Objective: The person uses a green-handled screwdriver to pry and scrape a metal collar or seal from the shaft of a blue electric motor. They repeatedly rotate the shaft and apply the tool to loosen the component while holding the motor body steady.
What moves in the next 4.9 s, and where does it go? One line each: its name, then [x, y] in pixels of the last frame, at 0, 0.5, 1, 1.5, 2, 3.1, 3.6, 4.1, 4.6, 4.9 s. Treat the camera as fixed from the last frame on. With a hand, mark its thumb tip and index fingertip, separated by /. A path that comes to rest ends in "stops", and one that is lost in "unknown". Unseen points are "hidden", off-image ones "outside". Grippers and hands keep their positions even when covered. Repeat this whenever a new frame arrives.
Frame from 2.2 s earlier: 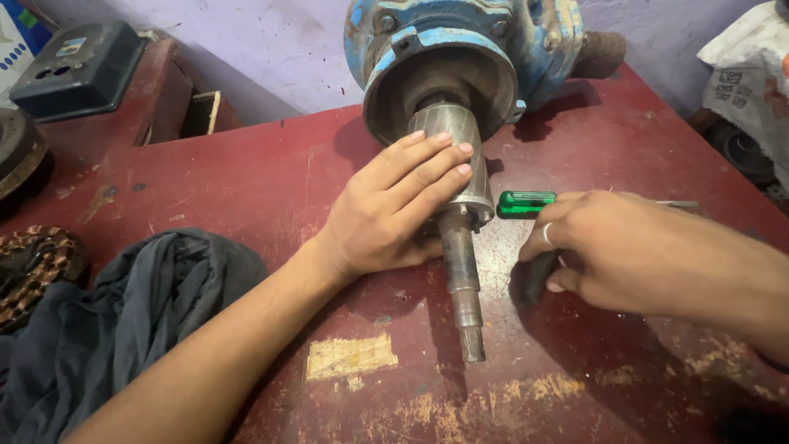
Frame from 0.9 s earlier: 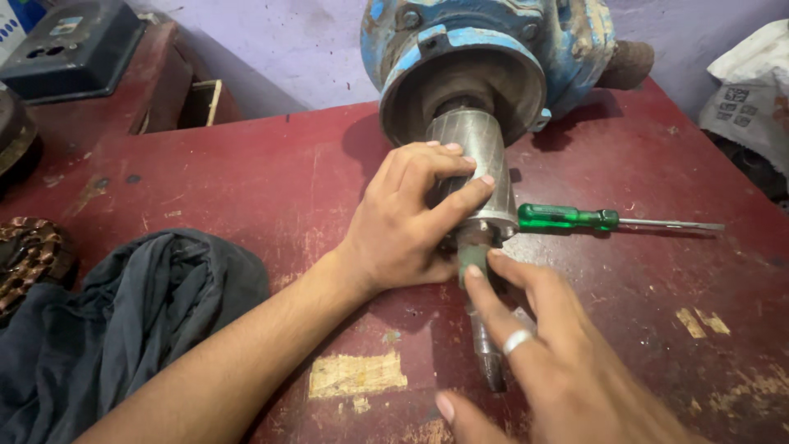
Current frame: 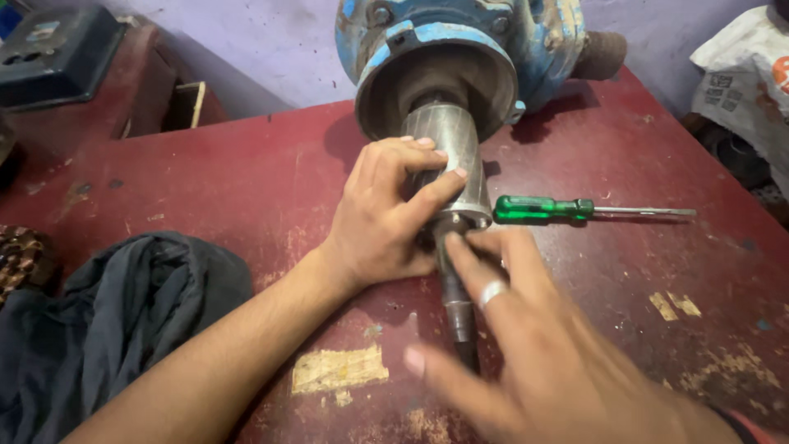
curled strip of sandpaper: [475, 248] [466, 263] [471, 267] [471, 252] [477, 256] [478, 262] [473, 258] [464, 257] [467, 267] [476, 261]
right hand: [412, 373]/[460, 245] [407, 406]/[456, 254] [407, 393]/[460, 253] [416, 384]/[461, 260] [414, 367]/[453, 254] [428, 415]/[474, 285] [407, 366]/[452, 249] [405, 389]/[458, 262] [396, 394]/[446, 247] [418, 373]/[453, 243]

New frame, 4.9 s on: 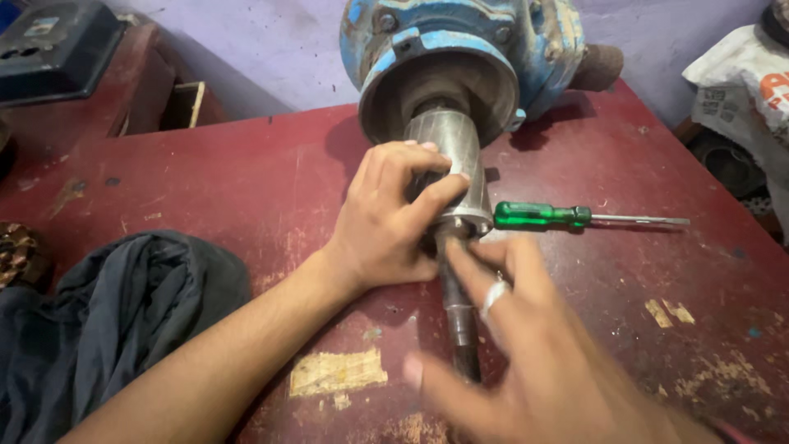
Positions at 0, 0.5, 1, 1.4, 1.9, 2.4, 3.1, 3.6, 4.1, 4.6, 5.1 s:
curled strip of sandpaper: [478, 263] [470, 268] [473, 260] [529, 248] [500, 248] [458, 276] [439, 251] [439, 269] [452, 260] [451, 260] [445, 279]
left hand: [447, 235]/[457, 176] [449, 235]/[456, 174] [443, 236]/[459, 175] [453, 236]/[471, 173] [441, 236]/[475, 175] [446, 242]/[475, 174] [455, 244]/[474, 178] [460, 247]/[474, 180] [446, 239]/[473, 181] stops
right hand: [420, 373]/[455, 244] [402, 386]/[449, 249] [420, 367]/[460, 248] [518, 258]/[503, 230] [507, 262]/[517, 231] [454, 401]/[470, 283] [434, 339]/[462, 242] [442, 275]/[435, 254] [464, 246]/[491, 253] [463, 239]/[514, 246] [444, 244]/[505, 252]

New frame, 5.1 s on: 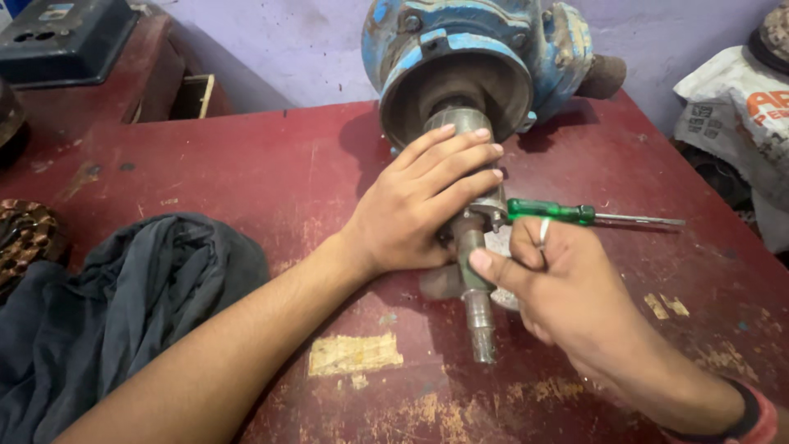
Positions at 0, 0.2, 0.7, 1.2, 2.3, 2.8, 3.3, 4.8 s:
curled strip of sandpaper: [466, 266] [466, 245] [468, 259] [472, 248] [463, 261] [464, 253] [466, 261] [572, 245]
right hand: [466, 234]/[524, 242] [473, 222]/[527, 230] [480, 233]/[535, 243] [484, 224]/[531, 223] [466, 253]/[513, 227] [471, 232]/[520, 219] [472, 242]/[518, 231] [636, 204]/[606, 201]

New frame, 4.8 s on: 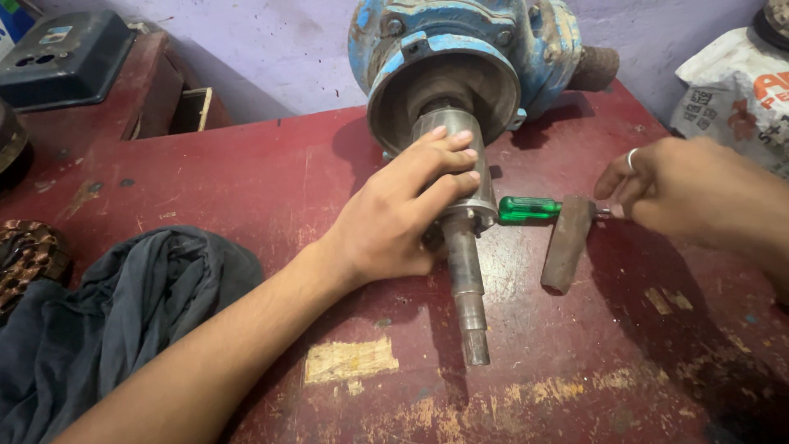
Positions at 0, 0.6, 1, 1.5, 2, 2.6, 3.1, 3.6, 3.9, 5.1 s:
green-handled screwdriver: [594, 211] [596, 187] [672, 105] [548, 279] [526, 296] [535, 287] [534, 282] [541, 306] [531, 302] [520, 289]
curled strip of sandpaper: [567, 243] [575, 222] [556, 200] stops
left hand: [444, 230]/[474, 182] [451, 229]/[463, 172] [443, 235]/[485, 174] [463, 235]/[480, 161] [464, 228]/[480, 161] [455, 228]/[477, 160] [457, 229]/[477, 161] [458, 229]/[478, 161] [460, 227]/[478, 158] [458, 238]/[480, 163]
right hand: [630, 199]/[600, 197] [638, 199]/[642, 201] [648, 131]/[641, 134] [528, 274]/[544, 269] [512, 298]/[526, 285] [512, 301]/[497, 276] [507, 302]/[503, 271] [522, 303]/[531, 282] [507, 289]/[519, 277] [499, 276]/[514, 273]

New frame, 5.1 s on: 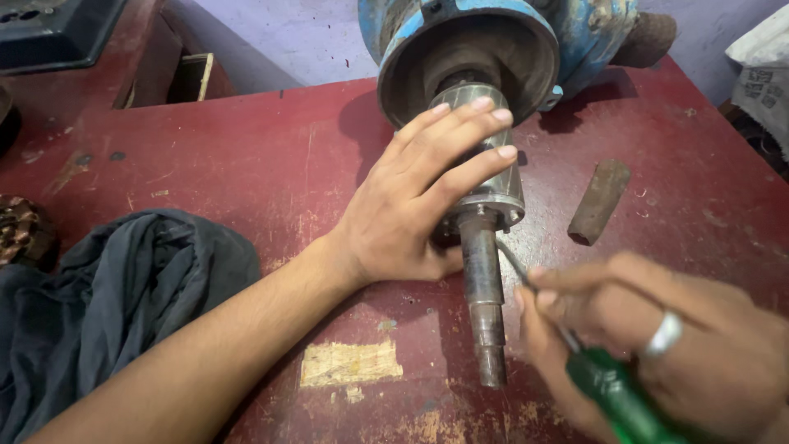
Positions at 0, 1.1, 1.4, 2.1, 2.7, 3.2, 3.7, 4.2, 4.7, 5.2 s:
green-handled screwdriver: [579, 354] [574, 366] [558, 373] [621, 305] [586, 347] [587, 314] [604, 333] [603, 341] [580, 346] [572, 377]
right hand: [523, 290]/[543, 289] [513, 291]/[536, 290] [508, 307]/[531, 298] [541, 282]/[548, 243] [522, 301]/[536, 289] [519, 288]/[512, 272] [524, 288]/[526, 276] [514, 285]/[529, 283] [501, 287]/[527, 271] [490, 302]/[516, 287]

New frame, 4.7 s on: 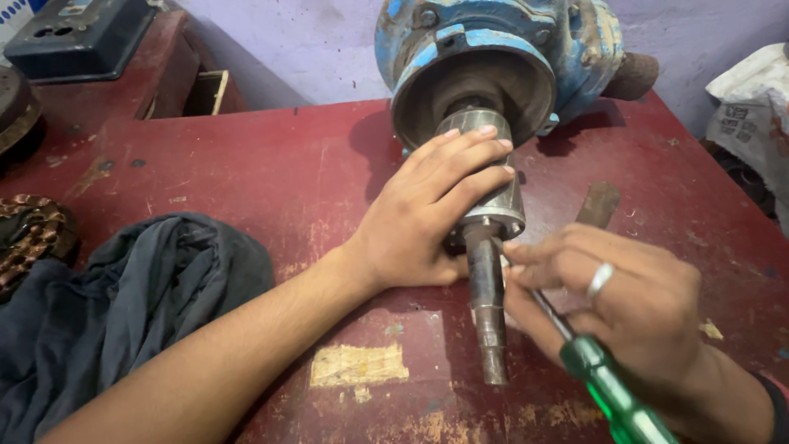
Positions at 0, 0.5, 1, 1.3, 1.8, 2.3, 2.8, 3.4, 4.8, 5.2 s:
green-handled screwdriver: [573, 342] [566, 368] [562, 349] [558, 350] [556, 338] [572, 365] [571, 368] [560, 375] [556, 375] [562, 399]
right hand: [502, 290]/[527, 274] [493, 302]/[517, 288] [500, 310]/[520, 283] [498, 304]/[519, 281] [497, 295]/[517, 275] [496, 295]/[518, 279] [500, 306]/[521, 287] [496, 301]/[519, 289] [499, 313]/[518, 298] [507, 320]/[519, 303]

